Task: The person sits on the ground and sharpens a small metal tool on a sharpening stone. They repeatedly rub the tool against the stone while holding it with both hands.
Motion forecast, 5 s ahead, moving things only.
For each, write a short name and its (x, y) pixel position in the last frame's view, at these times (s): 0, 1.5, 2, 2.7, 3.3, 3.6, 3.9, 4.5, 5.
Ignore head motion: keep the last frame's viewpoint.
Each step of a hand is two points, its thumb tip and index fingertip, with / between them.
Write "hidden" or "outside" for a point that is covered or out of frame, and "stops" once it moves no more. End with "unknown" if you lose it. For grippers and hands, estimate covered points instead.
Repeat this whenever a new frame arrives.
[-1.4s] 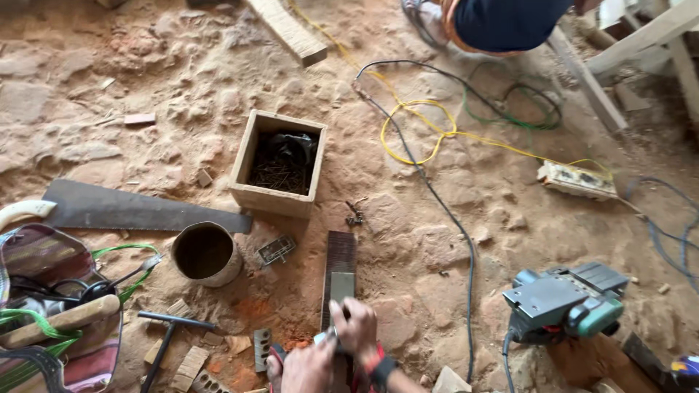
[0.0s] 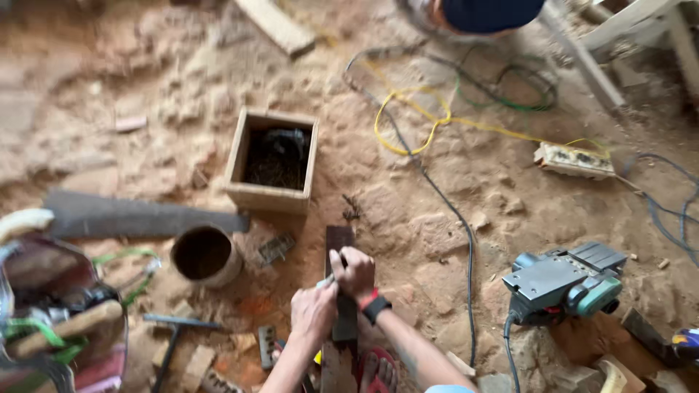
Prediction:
small metal blade: (327, 282) (333, 310) (330, 302) (325, 325) (313, 333) (319, 289) (311, 317) (314, 304) (314, 326)
left hand: (330, 299)/(333, 298) (340, 326)/(341, 321) (338, 320)/(341, 315) (332, 341)/(333, 331) (316, 353)/(317, 336) (319, 307)/(319, 298) (314, 329)/(315, 315) (317, 326)/(319, 308) (319, 347)/(325, 321)
right hand: (332, 250)/(343, 264) (334, 276)/(347, 288) (331, 268)/(345, 280) (330, 287)/(340, 298) (324, 294)/(334, 309) (325, 256)/(333, 269) (321, 280)/(330, 296) (327, 273)/(335, 284) (326, 293)/(333, 308)

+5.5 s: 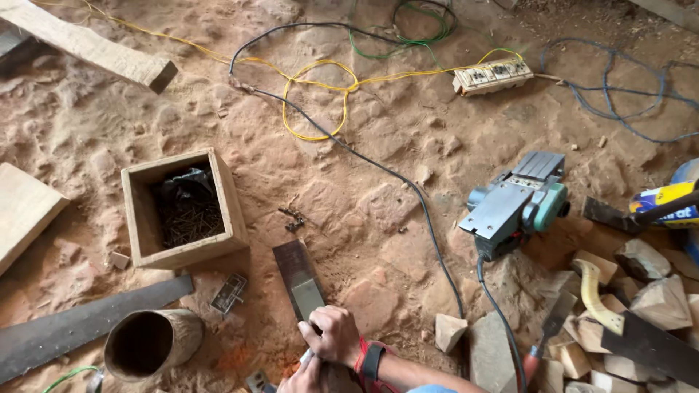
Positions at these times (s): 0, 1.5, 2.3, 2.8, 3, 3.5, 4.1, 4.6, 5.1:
small metal blade: (308, 356) (291, 311) (299, 353) (303, 354) (286, 314) (295, 338) (295, 330) (304, 354) (305, 357)
left hand: (327, 361)/(322, 345) (302, 324)/(298, 321) (316, 349)/(315, 339) (317, 358)/(314, 335) (296, 331)/(295, 322) (306, 358)/(300, 334) (306, 339)/(304, 327) (306, 349)/(303, 326) (318, 362)/(312, 337)
right hand: (300, 320)/(318, 328) (280, 281)/(294, 289) (294, 317)/(307, 324) (295, 319)/(310, 326) (280, 287)/(293, 292) (291, 307)/(304, 313) (291, 298)/(304, 303) (296, 318)/(309, 324) (296, 318)/(312, 327)

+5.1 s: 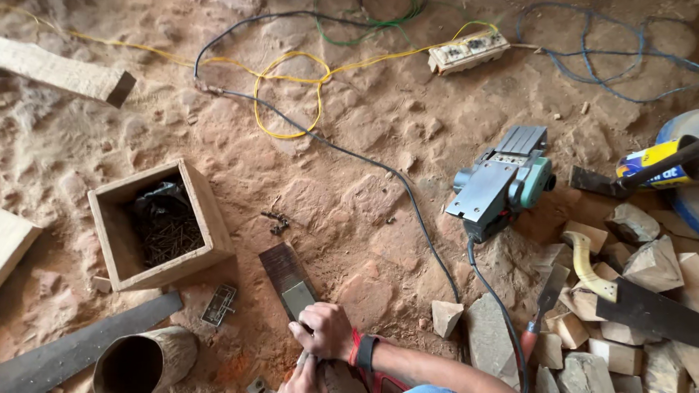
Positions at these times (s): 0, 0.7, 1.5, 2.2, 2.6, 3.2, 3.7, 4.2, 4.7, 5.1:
small metal blade: (305, 357) (294, 332) (283, 311) (307, 347) (288, 298) (296, 292) (292, 282) (300, 286) (297, 299) (323, 338)
left hand: (319, 359)/(311, 335) (310, 349)/(304, 340) (298, 321)/(300, 319) (326, 361)/(323, 356) (302, 315)/(302, 311) (298, 313)/(300, 296) (297, 306)/(301, 285) (299, 307)/(304, 288) (304, 321)/(308, 304) (332, 370)/(331, 341)
right hand: (290, 320)/(307, 327) (282, 298)/(298, 304) (267, 276)/(288, 282) (293, 312)/(312, 314) (272, 270)/(289, 275) (280, 261)/(299, 268) (278, 252)/(297, 257) (283, 255)/(300, 262) (291, 287)/(299, 287) (313, 326)/(326, 325)

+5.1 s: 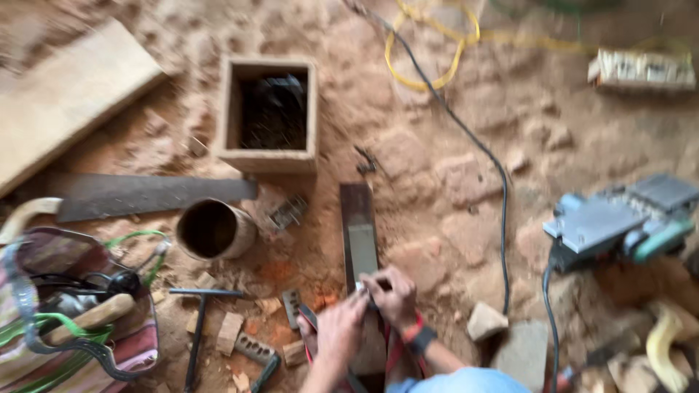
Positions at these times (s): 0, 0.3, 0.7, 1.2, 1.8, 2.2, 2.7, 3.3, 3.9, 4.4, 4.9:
small metal blade: (362, 286) (357, 227) (364, 245) (369, 268) (370, 251) (370, 281) (370, 269) (371, 279) (372, 281) (372, 269) (371, 249)
left hand: (355, 317)/(366, 292) (352, 250)/(363, 235) (354, 272)/(366, 255) (359, 302)/(375, 274) (368, 277)/(378, 263) (362, 308)/(373, 286) (359, 291)/(379, 271) (362, 303)/(379, 280) (367, 308)/(378, 287) (360, 294)/(379, 273) (364, 271)/(378, 254)
right hand: (361, 272)/(372, 276) (357, 209)/(369, 217) (367, 227)/(376, 237) (368, 250)/(380, 256) (372, 235)/(383, 244) (369, 258)/(379, 265) (367, 246)/(376, 254) (372, 255)/(383, 263) (370, 258)/(380, 266) (372, 248)/(381, 255) (373, 226)/(383, 236)

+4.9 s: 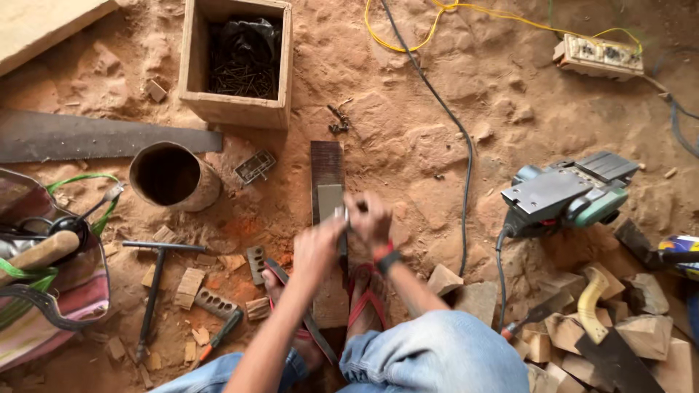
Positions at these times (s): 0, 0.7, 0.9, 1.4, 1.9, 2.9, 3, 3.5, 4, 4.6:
small metal blade: (341, 213) (336, 244) (337, 191) (329, 228) (325, 241) (311, 246) (309, 254) (308, 257) (309, 243) (302, 254)
left hand: (332, 235)/(347, 218) (327, 272)/(342, 247) (328, 215)/(340, 199) (322, 250)/(332, 239) (322, 271)/(329, 246) (311, 263)/(315, 241) (310, 273)/(318, 249) (315, 275)/(318, 256) (311, 260)/(313, 245) (307, 268)/(308, 251)
right hand: (343, 189)/(353, 199) (338, 218)/(348, 226) (342, 169)/(351, 180) (334, 209)/(342, 216) (329, 219)/(336, 229) (316, 218)/(327, 231) (314, 224)/(326, 238) (312, 232)/(324, 244) (313, 217)/(326, 231) (307, 228)/(317, 240)

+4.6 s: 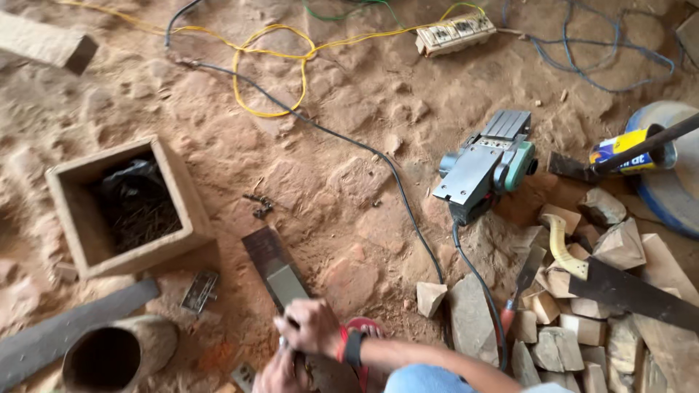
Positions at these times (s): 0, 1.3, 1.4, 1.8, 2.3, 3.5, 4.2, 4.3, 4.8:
small metal blade: (285, 342) (270, 299) (261, 283) (278, 314) (286, 325) (271, 294) (264, 275) (270, 287) (268, 274)
left hand: (299, 349)/(292, 332) (281, 310)/(280, 297) (272, 291)/(267, 276) (291, 319)/(289, 307) (302, 334)/(297, 319) (284, 309)/(284, 292) (275, 285)/(278, 276) (282, 301)/(286, 284) (278, 285)/(278, 277)
right hand: (275, 317)/(292, 321) (267, 289)/(273, 286) (253, 259)/(264, 266) (272, 296)/(283, 299) (281, 304)/(296, 311) (270, 265)/(284, 274) (255, 250)/(271, 255) (262, 263)/(279, 268) (258, 252)/(272, 256)

